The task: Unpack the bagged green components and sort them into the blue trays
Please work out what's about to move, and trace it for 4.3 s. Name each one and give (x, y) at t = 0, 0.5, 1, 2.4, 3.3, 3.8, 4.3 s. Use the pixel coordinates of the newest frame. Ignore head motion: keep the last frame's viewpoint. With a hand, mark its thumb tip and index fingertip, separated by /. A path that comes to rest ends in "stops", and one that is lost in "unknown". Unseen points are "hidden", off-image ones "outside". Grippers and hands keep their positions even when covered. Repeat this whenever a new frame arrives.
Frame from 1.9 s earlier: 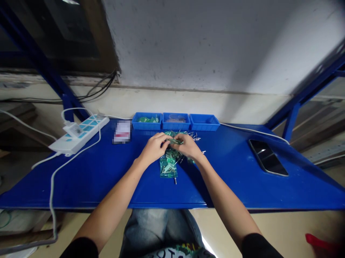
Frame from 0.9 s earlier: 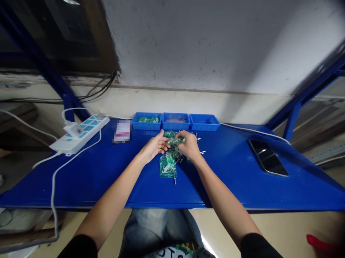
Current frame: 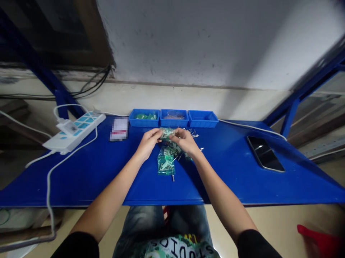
small green bag of components: (168, 134) (169, 136) (169, 137) (165, 133) (165, 130) (138, 109) (151, 114)
left hand: (163, 132)/(164, 132) (167, 136)/(168, 135) (168, 137)/(169, 136) (158, 129)/(159, 131) (163, 132)/(166, 134) (139, 109)/(136, 104) (152, 114)/(151, 110)
right hand: (169, 136)/(172, 136) (166, 139)/(172, 139) (166, 141)/(170, 139) (171, 133)/(169, 133) (172, 133)/(167, 130) (171, 134)/(170, 126) (178, 132)/(174, 130)

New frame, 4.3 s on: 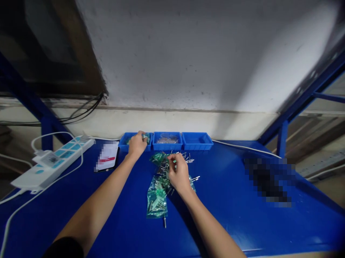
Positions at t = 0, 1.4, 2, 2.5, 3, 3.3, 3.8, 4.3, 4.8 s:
left hand: (146, 138)/(146, 134) (156, 163)/(154, 159) (152, 160)/(151, 157) (153, 161)/(153, 161) (150, 157)/(156, 164) (147, 156)/(154, 156) (152, 162)/(151, 155) (151, 165)/(156, 168) (157, 163)/(158, 167)
right hand: (172, 160)/(167, 159) (177, 156)/(174, 156) (170, 161)/(168, 159) (162, 162)/(164, 154) (167, 160)/(169, 160) (166, 165)/(162, 165) (166, 163)/(163, 163) (164, 159)/(166, 164) (164, 164)/(162, 156)

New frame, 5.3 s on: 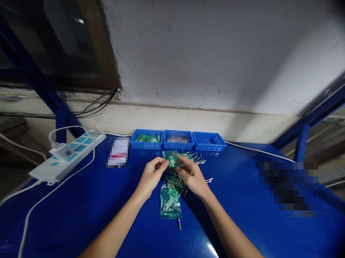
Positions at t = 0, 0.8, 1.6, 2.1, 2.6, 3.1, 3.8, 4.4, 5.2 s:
left hand: (169, 161)/(169, 165) (167, 161)/(166, 158) (166, 159)/(166, 161) (166, 165)/(173, 163) (161, 154)/(165, 161) (165, 162)/(170, 160) (155, 152)/(163, 156) (168, 164)/(167, 158) (163, 155)/(166, 166)
right hand: (177, 169)/(171, 154) (180, 162)/(175, 161) (181, 167)/(173, 164) (183, 156)/(180, 166) (180, 167)/(171, 163) (181, 157)/(175, 164) (181, 164)/(176, 164) (180, 157)/(175, 164) (179, 168)/(175, 167)

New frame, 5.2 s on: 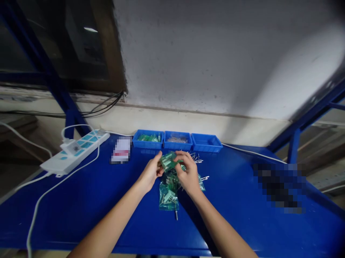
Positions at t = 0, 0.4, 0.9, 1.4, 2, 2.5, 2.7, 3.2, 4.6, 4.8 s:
small green bag of components: (169, 161) (172, 157) (173, 158) (170, 161) (170, 158) (173, 160) (174, 157) (171, 158) (177, 156) (174, 159)
left hand: (163, 152)/(166, 163) (169, 156)/(167, 162) (164, 152)/(169, 154) (162, 152)/(167, 161) (168, 158)/(167, 155) (170, 165)/(173, 161) (164, 155)/(163, 150) (151, 149)/(169, 158) (165, 155)/(171, 160) (164, 153)/(173, 159)
right hand: (178, 164)/(174, 162) (182, 154)/(179, 157) (181, 157)/(182, 155) (179, 162)/(175, 161) (180, 156)/(177, 158) (179, 157)/(179, 159) (183, 156)/(183, 157) (181, 158)/(180, 157) (179, 158)/(182, 155) (181, 160)/(182, 158)

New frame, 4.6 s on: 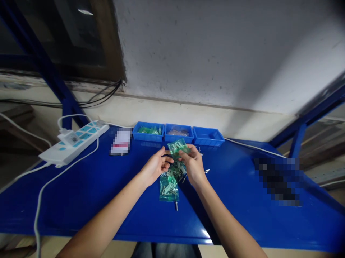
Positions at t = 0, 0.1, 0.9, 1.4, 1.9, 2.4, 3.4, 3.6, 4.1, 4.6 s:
small green bag of components: (177, 149) (174, 152) (149, 134) (138, 119) (152, 130) hidden hidden hidden hidden hidden
left hand: (165, 147)/(171, 153) (165, 146)/(173, 152) (143, 137)/(142, 132) (138, 120)/(137, 119) (152, 127)/(148, 127) (173, 148)/(168, 148) (168, 148)/(167, 147) (170, 150)/(169, 149) (170, 151)/(171, 153) (167, 146)/(164, 144)
right hand: (180, 151)/(183, 148) (182, 153)/(183, 151) (186, 152)/(182, 142) (183, 155)/(175, 147) (185, 155)/(176, 151) (192, 153)/(184, 148) (186, 154)/(180, 145) (189, 153)/(183, 147) (185, 155)/(179, 150) (174, 154)/(174, 155)

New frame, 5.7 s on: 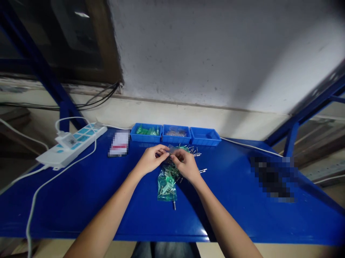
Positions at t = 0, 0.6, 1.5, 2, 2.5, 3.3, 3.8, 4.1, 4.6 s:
small clear bag of components: (171, 152) (169, 156) (163, 153) (171, 150) (166, 155) (168, 153) (169, 152) (169, 150) (170, 147)
left hand: (168, 155)/(171, 152) (166, 161)/(167, 162) (162, 148)/(162, 149) (172, 161)/(173, 157) (166, 150)/(168, 152) (163, 155)/(172, 158) (167, 149)/(172, 155) (166, 153)/(171, 150) (167, 150)/(172, 153)
right hand: (171, 156)/(172, 158) (169, 163)/(171, 166) (172, 155)/(169, 151) (175, 151)/(178, 144) (172, 159)/(166, 157) (175, 153)/(173, 154) (176, 155)/(173, 157) (174, 153)/(171, 154) (174, 151)/(173, 150)

